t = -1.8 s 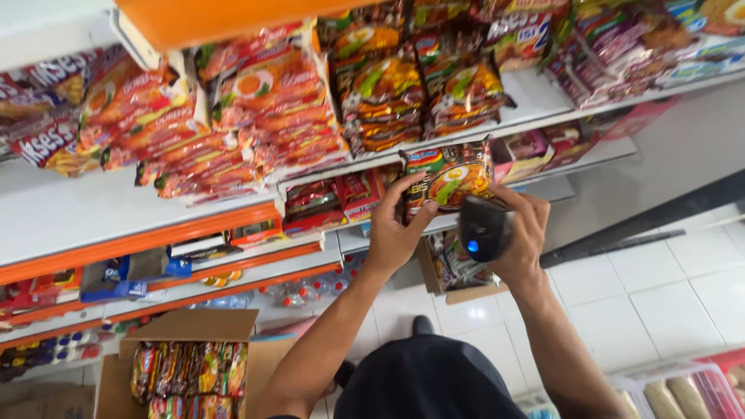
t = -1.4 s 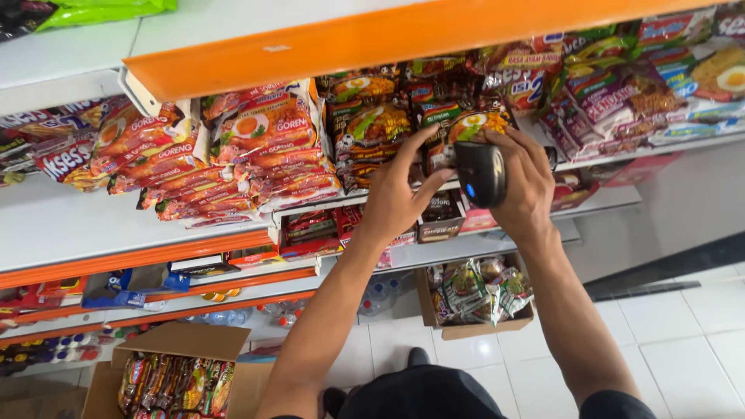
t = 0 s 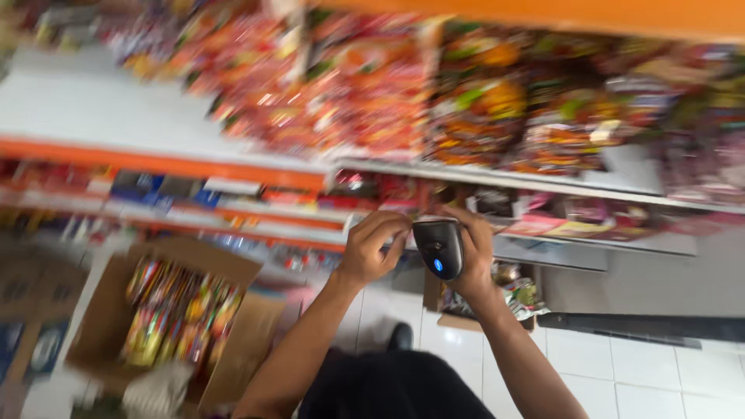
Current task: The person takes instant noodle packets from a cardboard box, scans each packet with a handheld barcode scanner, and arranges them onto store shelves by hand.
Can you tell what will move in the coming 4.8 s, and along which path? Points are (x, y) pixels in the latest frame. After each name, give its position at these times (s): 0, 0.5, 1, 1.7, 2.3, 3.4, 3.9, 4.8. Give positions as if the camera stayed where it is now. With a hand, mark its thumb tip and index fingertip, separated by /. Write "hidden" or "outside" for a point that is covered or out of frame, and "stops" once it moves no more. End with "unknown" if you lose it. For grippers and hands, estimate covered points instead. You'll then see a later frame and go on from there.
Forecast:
black handheld barcode scanner: (439, 247) (271, 295) (260, 286) (256, 285) (258, 241) (248, 267) (234, 283) (436, 248)
dark brown Indomie noodle packet: hidden (228, 272) (228, 272) (221, 270) (214, 278) (200, 249) (211, 246) (372, 247)
left hand: (405, 231)/(406, 225) (246, 318)/(229, 307) (229, 303)/(222, 287) (226, 283)/(226, 292) (175, 303)/(171, 301) (191, 269)/(200, 255) (204, 268)/(211, 254) (340, 276)/(330, 232)
right hand: (438, 239)/(449, 222) (277, 304)/(267, 282) (251, 302)/(258, 292) (246, 300)/(256, 291) (254, 248)/(254, 252) (238, 284)/(248, 279) (221, 304)/(233, 291) (413, 266)/(411, 239)

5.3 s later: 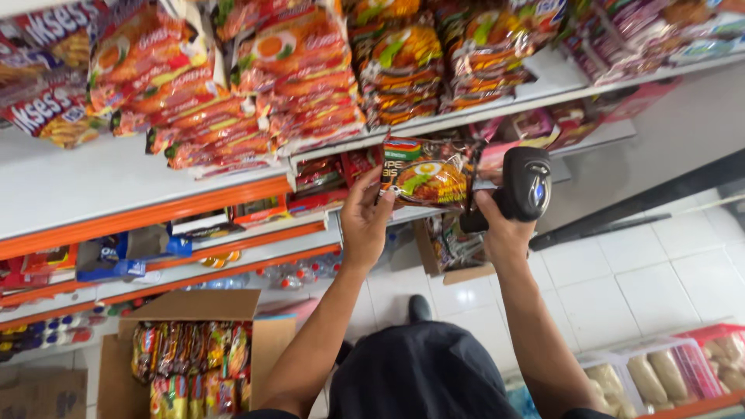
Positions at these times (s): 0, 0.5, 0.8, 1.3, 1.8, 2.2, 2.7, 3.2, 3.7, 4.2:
black handheld barcode scanner: (524, 183) (472, 135) (471, 79) (441, 90) (437, 91) (438, 130) (310, 286) (264, 340) (267, 319) (263, 315)
dark brown Indomie noodle packet: (427, 172) (439, 74) (433, 42) (442, 14) (431, 14) (432, 11) hidden hidden hidden hidden
red and black Hype Abis noodle packet: (254, 328) (254, 328) (254, 328) (254, 328) (254, 328) (254, 328) (254, 328) (247, 330) (255, 320) (250, 371)
left hand: (391, 195)/(384, 168) (416, 121)/(395, 95) (430, 117)/(395, 73) (439, 129)/(425, 89) (433, 159)/(427, 130) (420, 165)/(415, 142) (282, 320)/(278, 317) (245, 349)/(230, 351) (264, 325)/(253, 327) (177, 352)/(144, 354)
right hand: (481, 199)/(507, 170) (473, 141)/(485, 104) (468, 89)/(486, 57) (454, 92)/(451, 47) (457, 90)/(438, 42) (453, 121)/(442, 84) (326, 287)/(310, 271) (277, 341)/(253, 335) (265, 335)/(263, 319) (260, 334)/(272, 328)

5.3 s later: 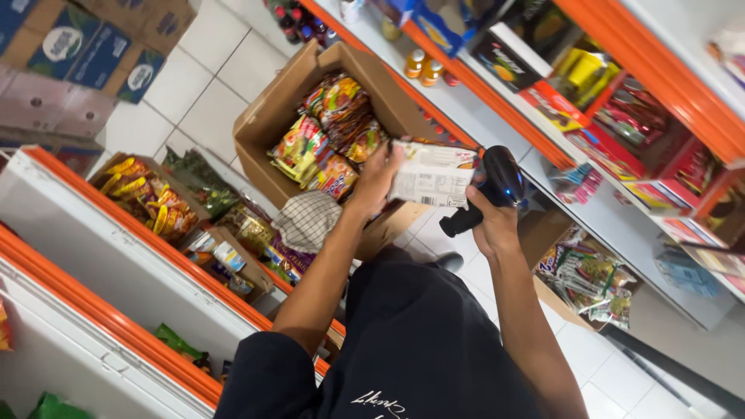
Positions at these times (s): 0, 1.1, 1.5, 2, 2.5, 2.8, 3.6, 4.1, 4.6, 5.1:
black handheld barcode scanner: (501, 178) (744, 330) (707, 356) (733, 365) outside outside outside outside outside outside
dark brown Indomie noodle packet: (434, 173) (648, 257) (686, 261) (705, 277) outside outside outside outside outside outside
left hand: (403, 150)/(412, 148) (651, 273)/(648, 236) (694, 281)/(683, 247) (711, 299)/(701, 262) outside outside outside outside outside outside
right hand: (467, 192)/(481, 178) (705, 320)/(721, 314) (686, 359)/(693, 349) (703, 365)/(709, 357) outside outside outside outside outside outside

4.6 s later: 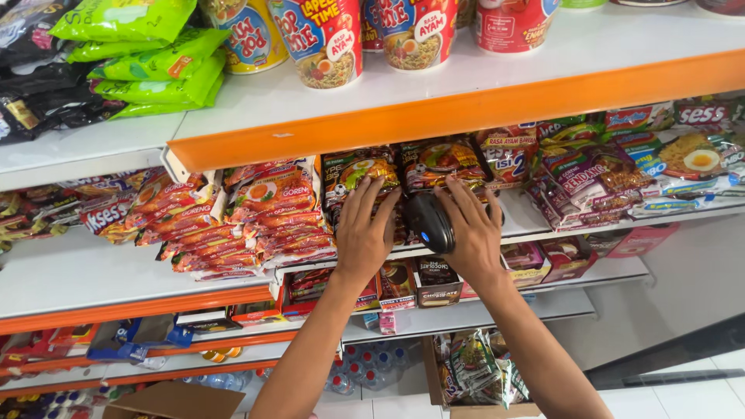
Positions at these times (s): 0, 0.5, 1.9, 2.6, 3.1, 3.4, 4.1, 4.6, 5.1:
black handheld barcode scanner: (428, 222) (430, 236) outside outside (252, 391) (248, 383) (272, 388) (237, 408) (195, 406)
left hand: (389, 215)/(395, 191) (390, 228)/(394, 204) outside outside outside outside outside outside outside
right hand: (436, 230)/(442, 194) (431, 240)/(438, 207) outside outside (239, 412)/(248, 398) (230, 406)/(241, 381) outside/(266, 403) outside outside

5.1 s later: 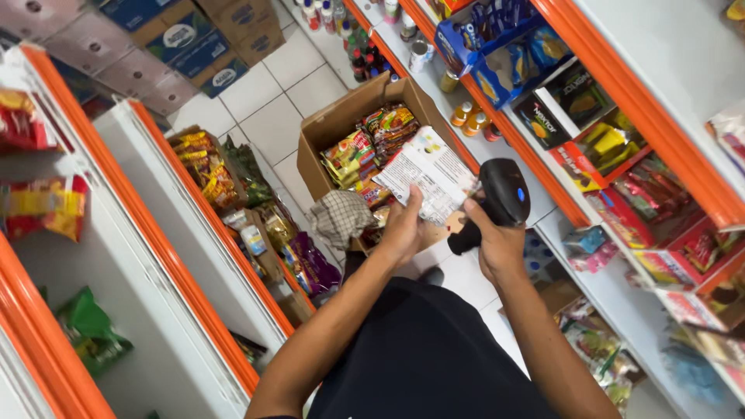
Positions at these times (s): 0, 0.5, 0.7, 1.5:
black handheld barcode scanner: (503, 192) (468, 165) (468, 167) (426, 188)
red and black Hype Abis noodle packet: (427, 176) (410, 128) (415, 127) (428, 118)
left hand: (413, 185)/(429, 177) (404, 148)/(416, 139) (404, 145)/(417, 139) (400, 119)/(425, 120)
right hand: (469, 206)/(481, 190) (431, 175)/(448, 162) (429, 176)/(446, 163) (406, 193)/(421, 182)

